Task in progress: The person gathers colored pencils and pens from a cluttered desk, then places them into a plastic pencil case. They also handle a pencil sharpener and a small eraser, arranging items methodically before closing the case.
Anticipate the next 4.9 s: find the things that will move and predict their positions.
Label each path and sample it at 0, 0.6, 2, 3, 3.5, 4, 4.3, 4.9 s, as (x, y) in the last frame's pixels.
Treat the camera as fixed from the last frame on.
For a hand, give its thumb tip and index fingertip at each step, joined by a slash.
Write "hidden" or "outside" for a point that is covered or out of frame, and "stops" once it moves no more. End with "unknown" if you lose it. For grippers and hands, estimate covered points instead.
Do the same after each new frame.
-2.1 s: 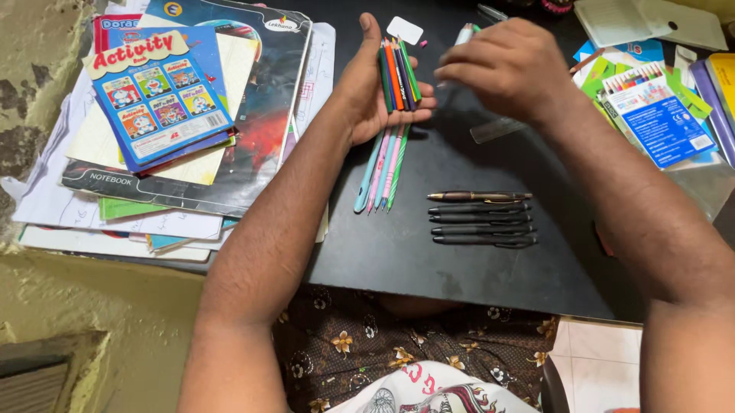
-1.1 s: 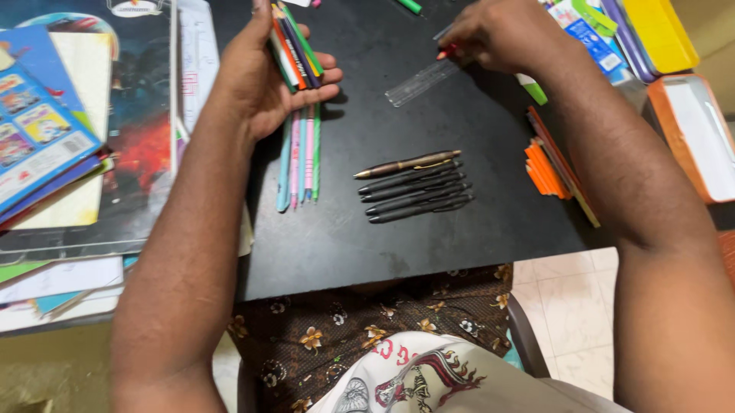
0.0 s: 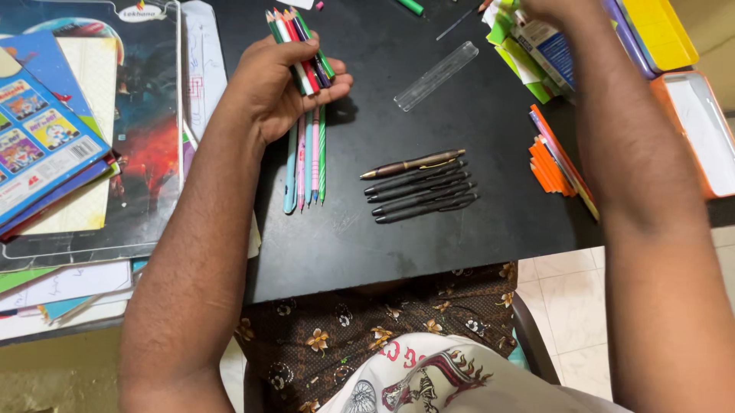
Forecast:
bunch of colored pencils: (301, 52) (310, 51) (362, 69) (452, 9) (508, 53) outside outside (369, 7)
brown colored pencil: (485, 6) outside hidden hidden hidden hidden hidden hidden
white colored pencil: hidden hidden (571, 24) (548, 22) (525, 27) hidden hidden hidden
blue colored pencil box: (547, 48) (589, 32) stops
left hand: (313, 39)/(319, 41) (328, 50)/(329, 40) (392, 78)/(375, 72) outside/(471, 1) (542, 37)/(521, 58) outside (387, 16)/(371, 4) (393, 18)/(381, 8)
right hand: (502, 8)/(505, 2) outside (548, 26)/(550, 7) (544, 67)/(537, 53) (518, 81)/(519, 86) (534, 61)/(526, 71) (541, 51)/(532, 62) (546, 46)/(536, 59)

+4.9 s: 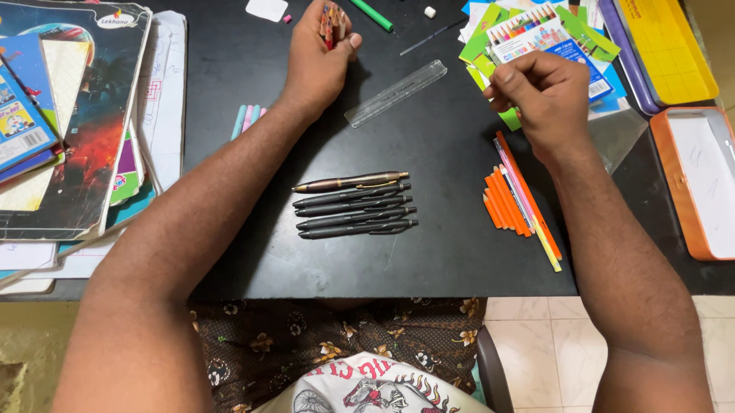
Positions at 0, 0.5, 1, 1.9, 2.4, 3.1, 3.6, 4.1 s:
bunch of colored pencils: (332, 25) (320, 36) (263, 56) (260, 71) (261, 63) (258, 65) (252, 58) (248, 51)
black pencil sharpener: outside outside outside (370, 20) (336, 58) (343, 63) stops
left hand: (358, 36)/(344, 26) (349, 40)/(334, 27) (286, 34)/(269, 21) (285, 40)/(271, 47) (286, 35)/(273, 43) (293, 37)/(275, 54) (288, 31)/(271, 49) (286, 31)/(268, 49)
right hand: (501, 68)/(497, 81) (498, 74)/(494, 81) (422, 5)/outside (368, 38)/outside (339, 52)/(327, 22) (431, 33)/(419, 29) (372, 4)/outside outside

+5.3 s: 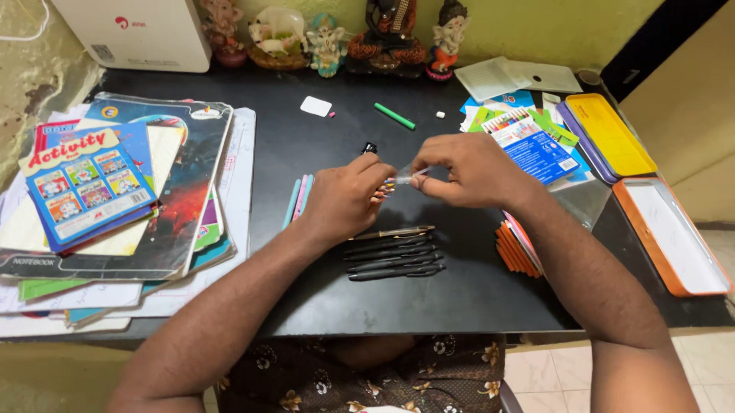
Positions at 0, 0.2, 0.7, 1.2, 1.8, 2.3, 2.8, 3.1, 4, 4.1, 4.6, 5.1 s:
bunch of colored pencils: (374, 193) (374, 188) (369, 187) (361, 181) (363, 182) (363, 178) (340, 168) (344, 163) (368, 182) (367, 185) (372, 191) (374, 191)
thin pen refill: (423, 172) (447, 132) (472, 146) (460, 131) (457, 134) (432, 132) (349, 102) (384, 98) (417, 138) (416, 140) (426, 147) (414, 160)
clear pen cap: (401, 180) (405, 176) (399, 170) (393, 165) (397, 166) (400, 163) (359, 136) (367, 145) (397, 164) (398, 164) (402, 170) (400, 170)
green pen barrel: (395, 116) (395, 116) (395, 116) (395, 116) (395, 116) (395, 116) (395, 116) (395, 118) (523, 73) (528, 72) (505, 89) (455, 122)
left hand: (382, 192)/(391, 176) (381, 189)/(390, 174) (389, 183)/(387, 169) (388, 179)/(384, 173) (390, 180)/(387, 175) (393, 180)/(389, 171) (368, 152)/(369, 149) (373, 156)/(368, 150) (393, 181)/(387, 170) (393, 183)/(387, 172) (396, 189)/(389, 179) (399, 189)/(391, 178)
right hand: (416, 183)/(416, 170) (442, 146)/(436, 131) (466, 134)/(461, 128) (490, 117)/(476, 121) (486, 115)/(473, 120) (432, 158)/(417, 134) (426, 134)/(422, 117) (405, 132)/(397, 113) (519, 84)/(541, 23) (528, 86)/(550, 27) (525, 78)/(524, 64) (476, 110)/(470, 95)

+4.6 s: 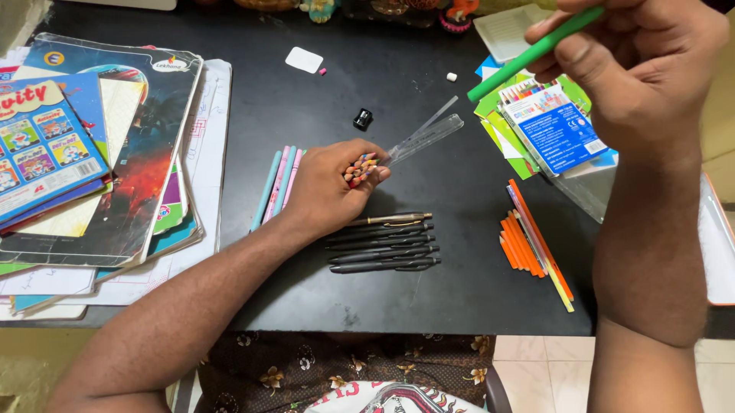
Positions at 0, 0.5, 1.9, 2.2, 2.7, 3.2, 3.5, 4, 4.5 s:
thin pen refill: (427, 123) (411, 138) hidden hidden hidden hidden hidden hidden hidden
green pen barrel: (534, 54) (460, 96) (432, 116) (429, 120) (437, 120) (440, 123) (435, 124) (440, 127) (429, 138)
right hand: (564, 40)/(566, 20) (493, 81)/(488, 60) (462, 106)/(450, 86) (460, 106)/(446, 89) (458, 110)/(447, 90) (447, 113)/(458, 106) (451, 116)/(452, 88) (456, 120)/(463, 102) (452, 128)/(460, 108)

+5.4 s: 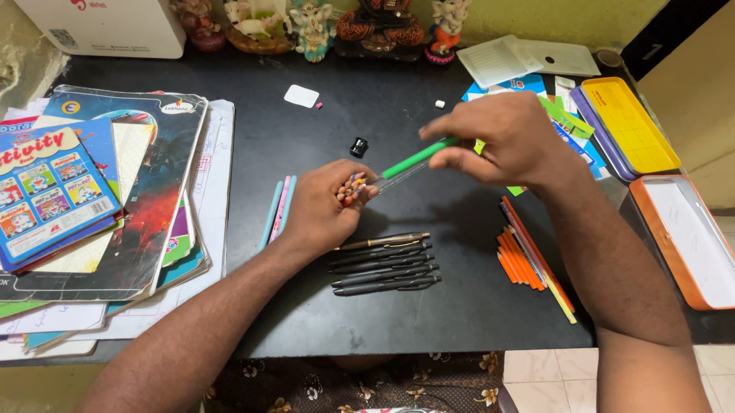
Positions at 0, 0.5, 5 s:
bunch of colored pencils: (351, 189) (351, 189) (325, 180)
left hand: (377, 190)/(371, 178) (378, 190)/(371, 180) (336, 181)/(328, 175)

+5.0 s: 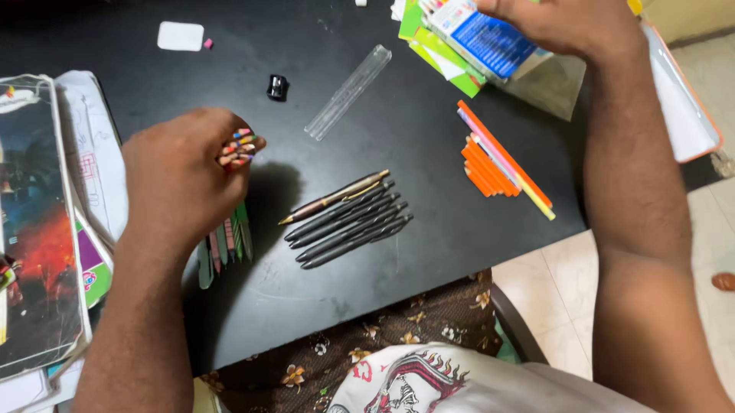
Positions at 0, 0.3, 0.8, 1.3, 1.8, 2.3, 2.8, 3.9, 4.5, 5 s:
bunch of colored pencils: (234, 150) (248, 145) (291, 146) (317, 151) (323, 139) (299, 115) (279, 124) (270, 131) (271, 134) (273, 143)
blue colored pencil box: hidden (479, 44) (456, 35) (456, 49) (467, 65) stops
white plastic pencil tray: hidden outside outside outside outside outside outside (385, 129) (345, 120) (345, 97)
left hand: (249, 148)/(235, 142) (257, 148)/(256, 133) (294, 139)/(302, 117) (330, 132)/(337, 111) (321, 130)/(309, 126) (331, 144)/(298, 113) (322, 109)/(299, 111) (301, 108)/(290, 105) (293, 104)/(287, 103) (275, 84)/(278, 111)

